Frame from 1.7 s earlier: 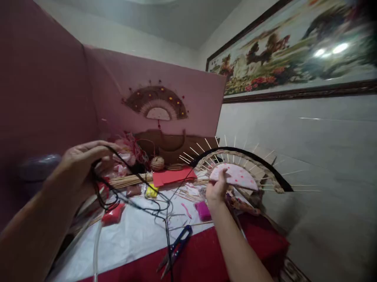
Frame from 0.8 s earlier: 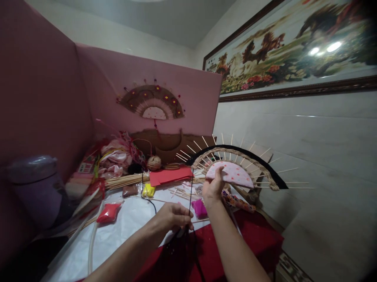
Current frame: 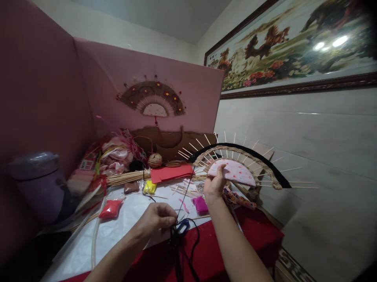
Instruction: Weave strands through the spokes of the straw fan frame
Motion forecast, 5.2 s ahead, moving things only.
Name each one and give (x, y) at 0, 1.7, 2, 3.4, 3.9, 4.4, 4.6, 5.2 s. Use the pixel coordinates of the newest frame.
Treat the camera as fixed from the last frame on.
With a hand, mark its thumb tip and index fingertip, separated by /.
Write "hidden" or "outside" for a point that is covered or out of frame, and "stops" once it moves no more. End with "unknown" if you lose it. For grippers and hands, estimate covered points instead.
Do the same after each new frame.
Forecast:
straw fan frame with pink dotted center: (234, 163) (236, 164) (235, 163) (231, 161) (214, 155) (202, 156) stops
black yarn: (180, 233) (147, 242) (146, 242) (121, 199) (147, 205) (143, 201) (140, 202) (136, 198)
left hand: (179, 219)/(176, 218) (130, 186)/(133, 187) (136, 186)/(134, 184) (137, 165)/(134, 162) (183, 176)/(180, 169) (166, 178)/(162, 174) (169, 179)/(167, 179) (157, 173)/(157, 178)
right hand: (224, 163)/(220, 160) (225, 164)/(219, 162) (224, 164)/(220, 161) (220, 163)/(219, 160) (206, 163)/(200, 159) (203, 163)/(195, 160) stops

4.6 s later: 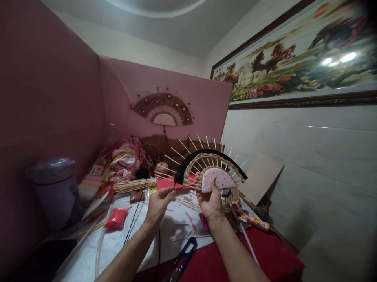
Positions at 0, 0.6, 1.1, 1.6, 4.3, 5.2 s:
straw fan frame with pink dotted center: (210, 168) (208, 169) (203, 170) (194, 176) (184, 186) (183, 189)
black yarn: (148, 213) (144, 209) (142, 208) (139, 212) (134, 216) (132, 219)
left hand: (178, 190)/(175, 190) (167, 183)/(166, 188) (160, 180)/(159, 182) (157, 179)/(154, 187) (146, 178)/(145, 183) (144, 178)/(140, 183)
right hand: (212, 176)/(205, 172) (212, 176)/(206, 174) (206, 179)/(204, 179) (200, 182)/(196, 183) (194, 189)/(191, 187) (196, 191)/(191, 189)

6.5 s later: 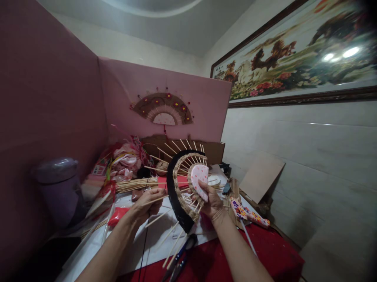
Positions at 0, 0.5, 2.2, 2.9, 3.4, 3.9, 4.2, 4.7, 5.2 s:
straw fan frame with pink dotted center: (187, 181) (198, 171) hidden (173, 201) (168, 200) (154, 197) stops
black yarn: (143, 231) (160, 230) (140, 219) (140, 219) (161, 218) (180, 217) (183, 215) stops
left hand: (167, 191)/(159, 198) (187, 217)/(188, 223) (181, 192)/(184, 197) (158, 182)/(165, 180) (154, 182)/(157, 179) (141, 180)/(144, 178) (140, 180)/(143, 179) (141, 179)/(143, 177) (139, 178)/(143, 175)

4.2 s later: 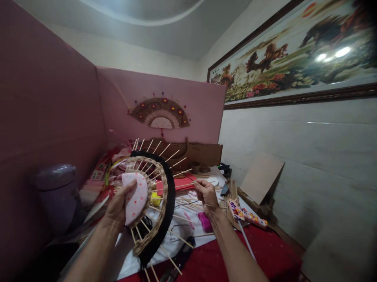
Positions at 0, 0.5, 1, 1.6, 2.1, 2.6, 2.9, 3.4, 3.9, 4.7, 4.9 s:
straw fan frame with pink dotted center: (150, 201) (150, 199) (149, 199) (150, 199) (148, 195) (142, 188) (141, 188) (143, 186) (148, 190) (129, 178) (125, 176)
black yarn: (180, 218) (179, 218) (179, 218) (177, 220) (146, 242) (141, 232) (142, 228) (144, 230) (144, 230) (144, 227) (146, 226)
left hand: (137, 184)/(140, 182) (138, 183)/(140, 181) (136, 182)/(139, 179) (138, 183)/(141, 180) (136, 183)/(136, 179) (130, 180)/(130, 175) (128, 180)/(130, 176) (132, 182)/(134, 177) (134, 186)/(137, 181) (130, 186)/(128, 180) (129, 185)/(127, 179)
right hand: (194, 181)/(194, 185) (192, 187)/(193, 191) (187, 194)/(188, 197) (181, 198)/(180, 201) (190, 186)/(191, 191) (185, 192)/(187, 197) (190, 192)/(190, 193) (183, 197)/(182, 198) (178, 201)/(178, 203) (179, 198)/(179, 199) (179, 195)/(180, 199)

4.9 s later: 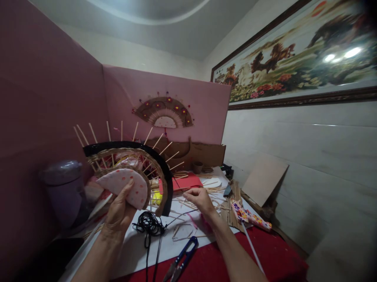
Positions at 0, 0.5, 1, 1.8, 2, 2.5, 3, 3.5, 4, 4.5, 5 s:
straw fan frame with pink dotted center: (130, 174) (126, 174) (121, 171) (144, 176) (142, 173) (129, 166) (128, 161) (129, 144) (138, 144) (151, 151) (148, 153)
black yarn: (150, 224) (155, 224) (161, 225) (162, 225) (162, 224) (168, 227) (175, 229) (175, 228) (176, 227) (174, 225) (183, 222)
left hand: (133, 183)/(131, 176) (130, 182)/(128, 175) (124, 181)/(123, 174) (137, 186)/(138, 175) (138, 186)/(137, 175) (139, 187)/(138, 175) (140, 181)/(136, 169) (144, 164)/(139, 155) (148, 160)/(145, 151) (153, 160)/(154, 154) (151, 160)/(149, 155)
right hand: (183, 194)/(183, 198) (180, 201)/(180, 203) (182, 197)/(182, 201) (183, 196)/(185, 202) (184, 197)/(188, 206) (184, 200)/(194, 203) (187, 192)/(196, 199) (190, 185)/(193, 193) (187, 187)/(188, 192) (189, 184)/(189, 189) (198, 180)/(197, 186)

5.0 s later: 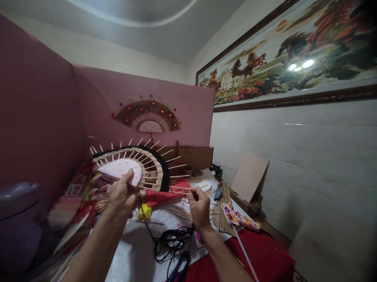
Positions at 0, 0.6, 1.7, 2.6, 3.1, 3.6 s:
straw fan frame with pink dotted center: (131, 164) (130, 165) (151, 169) (149, 165) (148, 166) (146, 169)
black yarn: (173, 240) (174, 240) (174, 242) (175, 242) (180, 235) (179, 232)
left hand: (134, 172)/(131, 167) (132, 171)/(128, 167) (156, 181)/(155, 172) (157, 178)/(161, 177) (153, 178)/(156, 177) (148, 180)/(150, 176)
right hand: (187, 189)/(186, 195) (188, 191)/(187, 196) (182, 194)/(179, 196) (188, 189)/(188, 191) (198, 184)/(197, 188) (195, 185)/(196, 191)

